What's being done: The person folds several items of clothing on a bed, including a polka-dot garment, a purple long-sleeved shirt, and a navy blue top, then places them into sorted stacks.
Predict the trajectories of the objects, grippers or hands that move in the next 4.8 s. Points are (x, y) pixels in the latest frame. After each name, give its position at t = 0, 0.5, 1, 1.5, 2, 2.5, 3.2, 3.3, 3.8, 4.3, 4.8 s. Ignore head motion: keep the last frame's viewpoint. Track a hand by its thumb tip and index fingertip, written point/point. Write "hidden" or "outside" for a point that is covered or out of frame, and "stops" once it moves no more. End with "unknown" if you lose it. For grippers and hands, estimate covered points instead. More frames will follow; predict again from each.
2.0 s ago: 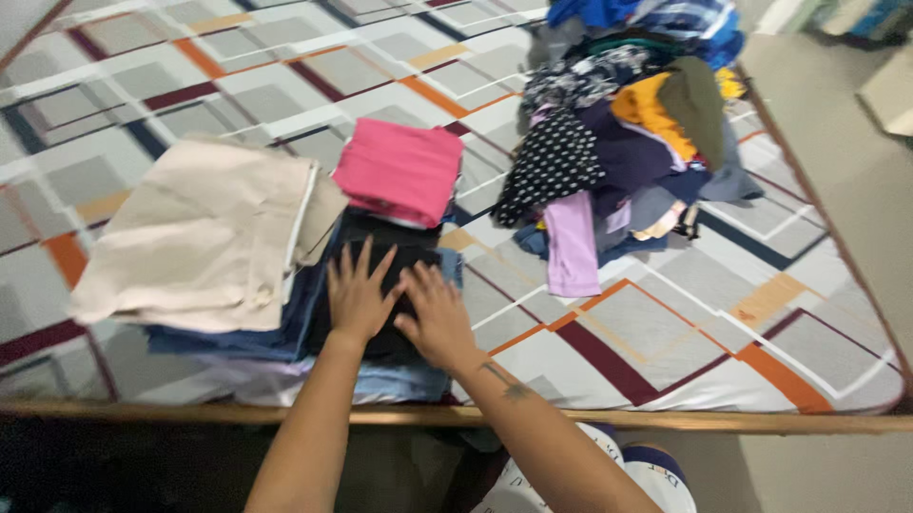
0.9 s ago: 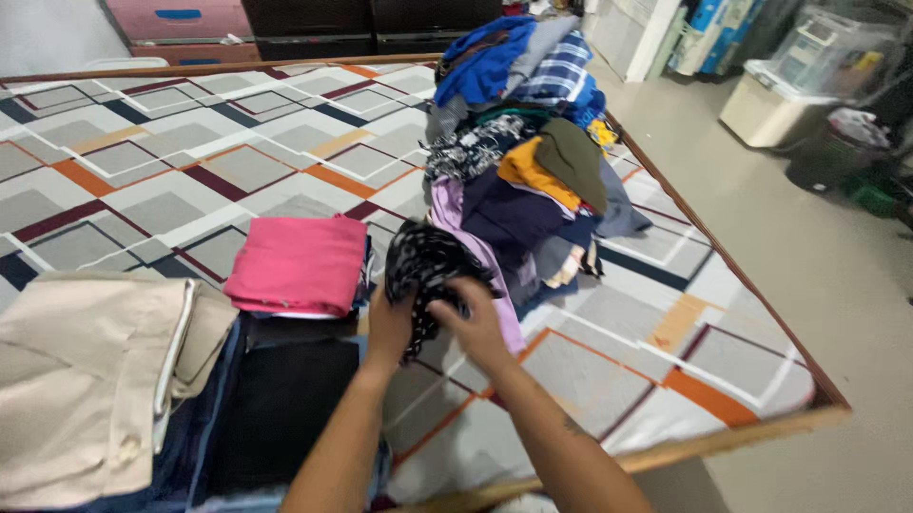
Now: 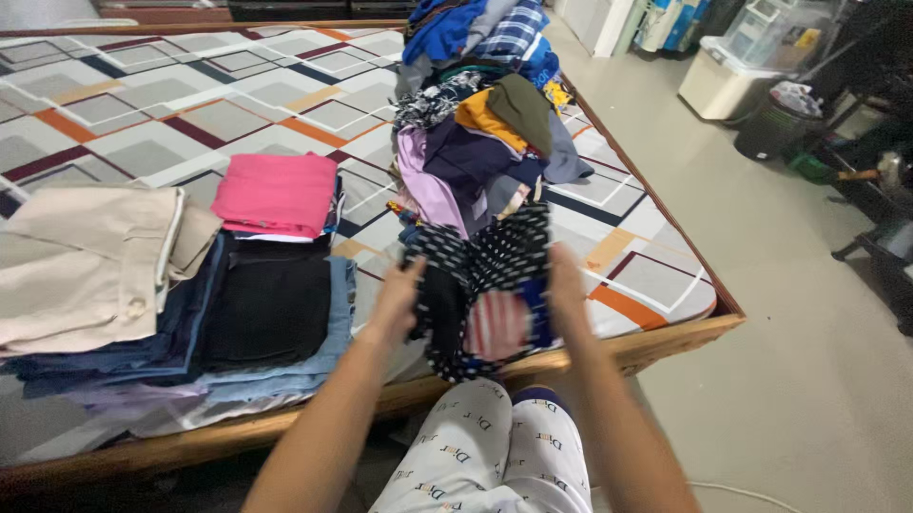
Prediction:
black polka-dot garment: (478, 282) (470, 297) (481, 288) (492, 292) (490, 290) (492, 270) (492, 163) (503, 149) (508, 161) (492, 302) (476, 322)
left hand: (423, 260)/(425, 260) (406, 313)/(405, 311) (416, 257)/(419, 249) (362, 279)/(359, 261) (437, 272)/(439, 246) (415, 237)/(417, 219) (224, 54)/(244, 44) (231, 24)/(240, 29) (323, 62)/(331, 45) (410, 354)/(405, 352) (402, 233)/(404, 214)
right hand: (558, 248)/(544, 260) (483, 292)/(491, 280) (518, 274)/(514, 263) (658, 302)/(667, 296) (552, 279)/(544, 256) (637, 262)/(632, 248) (851, 77)/(831, 42) (888, 46)/(874, 23) (856, 105)/(841, 78) (713, 328)/(697, 332) (626, 234)/(637, 221)

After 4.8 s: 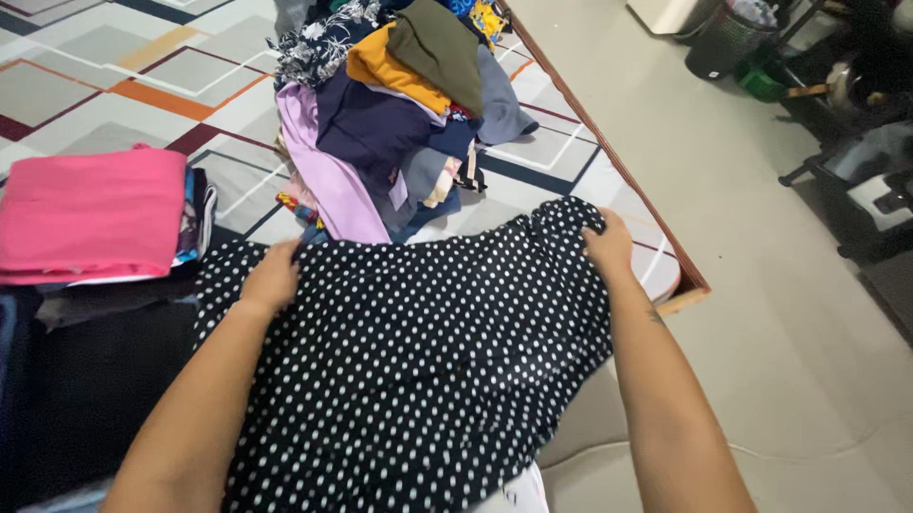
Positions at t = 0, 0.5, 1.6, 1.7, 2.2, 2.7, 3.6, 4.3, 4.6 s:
black polka-dot garment: (414, 356) (415, 340) (435, 326) (435, 331) (439, 322) (450, 314) (423, 302) (433, 315) (431, 306)
left hand: (300, 262)/(299, 235) (277, 253)/(270, 251) (420, 470)/(416, 435) (426, 466)/(418, 441) (330, 430)/(346, 407) (227, 401)/(242, 379) (187, 345)/(190, 315) (173, 289)/(200, 278) (277, 327)/(252, 328)
right hand: (585, 229)/(599, 210) (656, 190)/(668, 195) (506, 423)/(490, 387) (521, 404)/(506, 383) (643, 368)/(643, 360) (641, 367)/(649, 351) (557, 369)/(549, 342) (691, 246)/(708, 207) (619, 274)/(643, 274)

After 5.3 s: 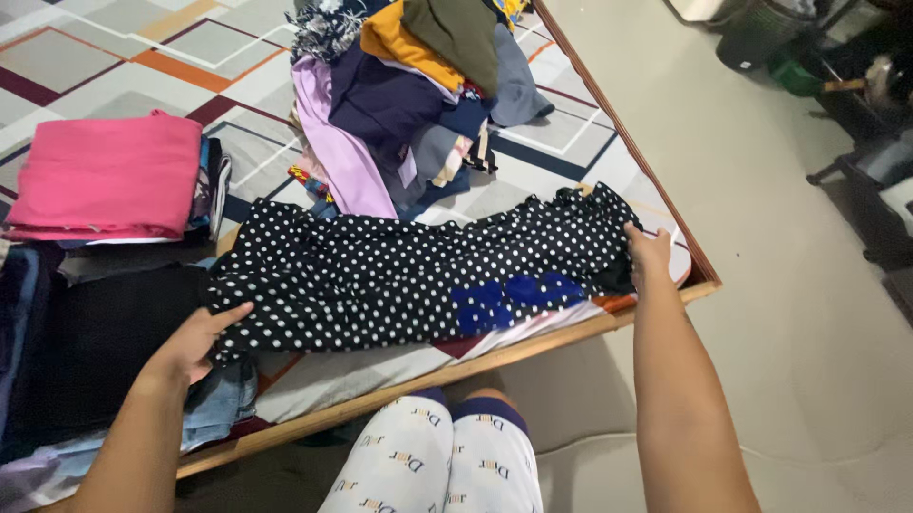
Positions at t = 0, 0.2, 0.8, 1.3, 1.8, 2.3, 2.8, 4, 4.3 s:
black polka-dot garment: (428, 279) (426, 285) (429, 278) (439, 48) (448, 270) (456, 283) (458, 288) (449, 289) (456, 296)
left hand: (248, 306)/(250, 309) (264, 303)/(263, 310) (252, 264)/(270, 275) (149, 114)/(140, 85) (275, 329)/(273, 321) (271, 367)/(251, 309) (350, 334)/(330, 295) (251, 276)/(248, 267) (246, 285)/(251, 273)
right hand: (623, 228)/(658, 228) (621, 232)/(635, 233) (612, 226)/(606, 230) (794, 54)/(805, 42) (646, 270)/(657, 264) (678, 287)/(732, 253) (613, 271)/(624, 247) (664, 249)/(660, 231) (681, 259)/(671, 236)

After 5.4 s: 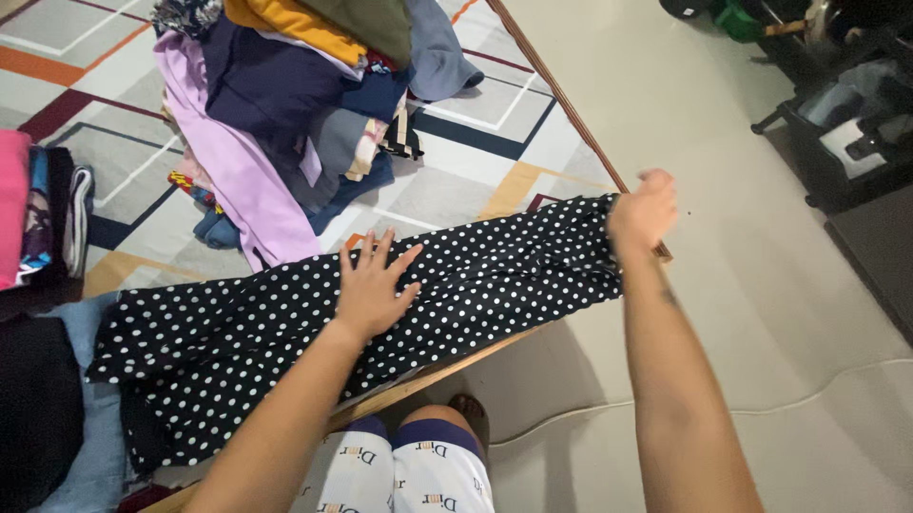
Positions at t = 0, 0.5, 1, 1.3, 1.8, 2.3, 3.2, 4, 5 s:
black polka-dot garment: (388, 311) (390, 310) (405, 300) (405, 309) (404, 310) (402, 311) (357, 332) (333, 341) (327, 351)
left hand: (421, 282)/(421, 242) (523, 304)/(526, 258) (302, 245)/(311, 233) (195, 298)/(191, 291) (413, 365)/(425, 327) (368, 270)/(367, 267) (392, 254)/(433, 251) (443, 360)/(443, 300) (370, 380)/(363, 354)
right hand: (629, 194)/(635, 175) (601, 226)/(661, 211) (626, 213)/(634, 210) (626, 201)/(640, 193) (631, 215)/(670, 195) (602, 217)/(597, 199) (485, 248)/(477, 216) (457, 266)/(480, 232) (436, 308)/(448, 274)

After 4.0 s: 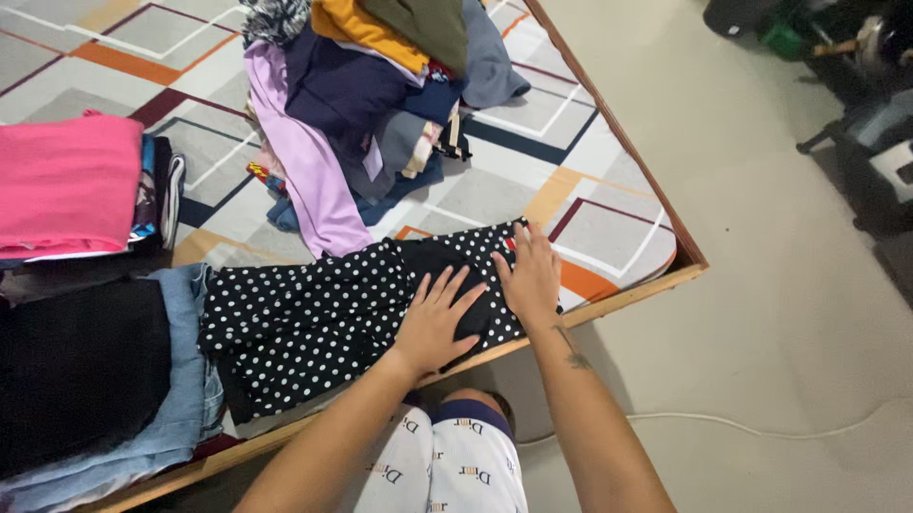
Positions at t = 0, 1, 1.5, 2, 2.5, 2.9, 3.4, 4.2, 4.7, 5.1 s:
black polka-dot garment: (378, 313) (371, 325) (370, 331) (372, 318) (367, 322) (418, 317) (378, 330) (365, 335) (321, 341) (309, 357)
left hand: (478, 340)/(483, 283) (411, 350)/(407, 325) (420, 297)/(412, 292) (438, 312)/(434, 312) (455, 315)/(431, 265) (495, 311)/(469, 264) (416, 296)/(413, 281) (424, 324)/(387, 278) (299, 320)/(304, 313) (299, 375)/(291, 337)
right hand: (495, 255)/(520, 225) (475, 291)/(489, 260) (463, 288)/(471, 256) (487, 268)/(502, 239) (500, 275)/(533, 261) (563, 266)/(558, 249) (442, 277)/(452, 241) (446, 321)/(464, 294) (347, 311)/(354, 267) (341, 308)/(348, 269)

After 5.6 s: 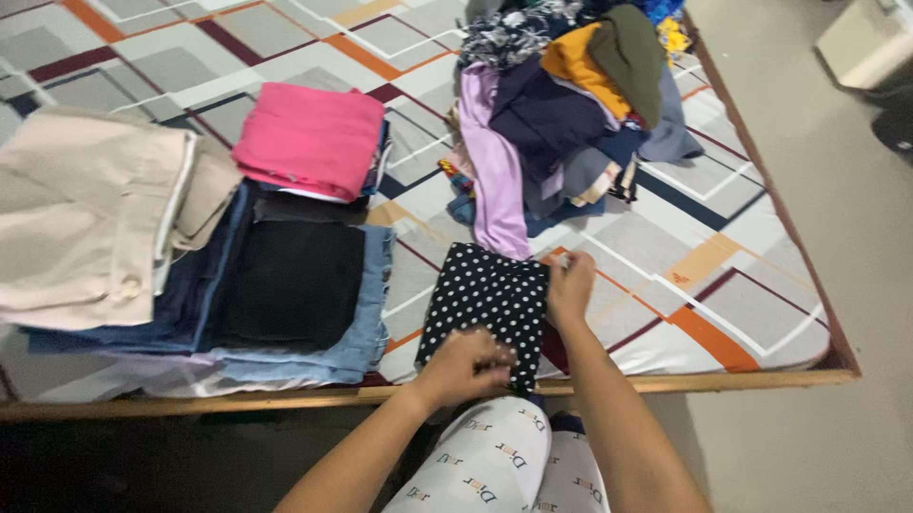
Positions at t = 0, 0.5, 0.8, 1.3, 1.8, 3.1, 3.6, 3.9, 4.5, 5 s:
black polka-dot garment: (485, 313) (425, 308) (294, 283) (289, 285) (292, 299) stops
lilac long-sleeved shirt: (492, 164) (492, 164) (492, 164) (492, 164) (492, 164) (400, 211) (327, 186) (407, 165) (550, 278) (552, 275)
left hand: (499, 376)/(503, 354) (398, 298)/(387, 281) (258, 284)/(216, 227) (288, 295)/(272, 249) (301, 292)/(282, 249) (374, 255)/(335, 170) unknown
right hand: (553, 256)/(568, 257) (448, 315)/(460, 284) (317, 287)/(339, 259) (304, 288)/(333, 287) (292, 274)/(306, 231) (395, 356)/(447, 262) (609, 267)/(618, 257) (804, 287)/(796, 246) (530, 377)/(535, 340) (681, 260)/(704, 236)

